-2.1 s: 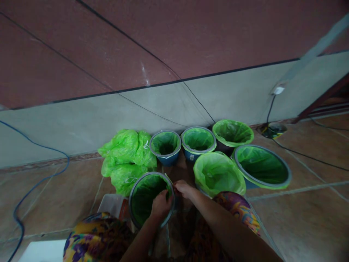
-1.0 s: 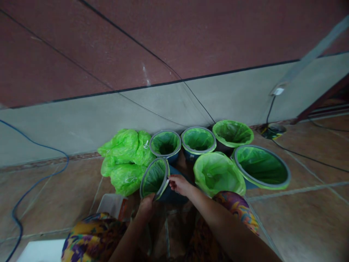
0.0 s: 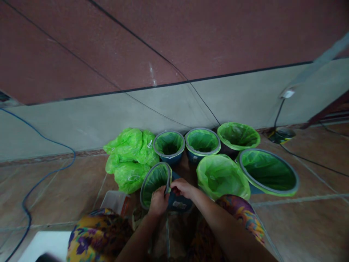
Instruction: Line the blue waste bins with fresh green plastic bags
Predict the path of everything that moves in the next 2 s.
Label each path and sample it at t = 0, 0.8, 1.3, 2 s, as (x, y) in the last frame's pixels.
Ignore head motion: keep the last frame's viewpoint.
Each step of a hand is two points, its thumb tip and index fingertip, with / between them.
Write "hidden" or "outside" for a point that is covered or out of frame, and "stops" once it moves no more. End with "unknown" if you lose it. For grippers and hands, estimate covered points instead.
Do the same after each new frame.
right hand: (171, 187)/(172, 186) (174, 183)/(174, 182) (175, 180)/(176, 179) (176, 178)/(176, 179)

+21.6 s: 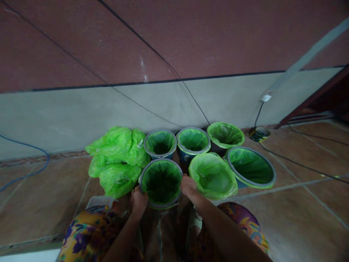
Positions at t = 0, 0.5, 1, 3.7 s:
left hand: (144, 192)/(141, 189) (146, 194)/(141, 191) (145, 186)/(143, 182) (148, 195)/(148, 195)

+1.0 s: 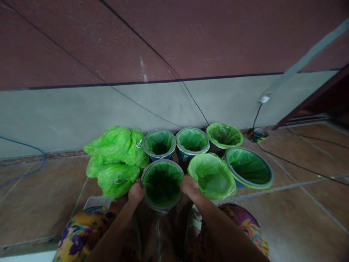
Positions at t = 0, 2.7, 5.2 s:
blue waste bin with green liner and grey rim: (162, 186) (161, 186) (161, 200)
left hand: (144, 186)/(141, 182) (146, 196)/(147, 196) (142, 187)/(145, 183)
right hand: (182, 185)/(184, 183) (184, 185)/(183, 182) (175, 173)/(175, 171)

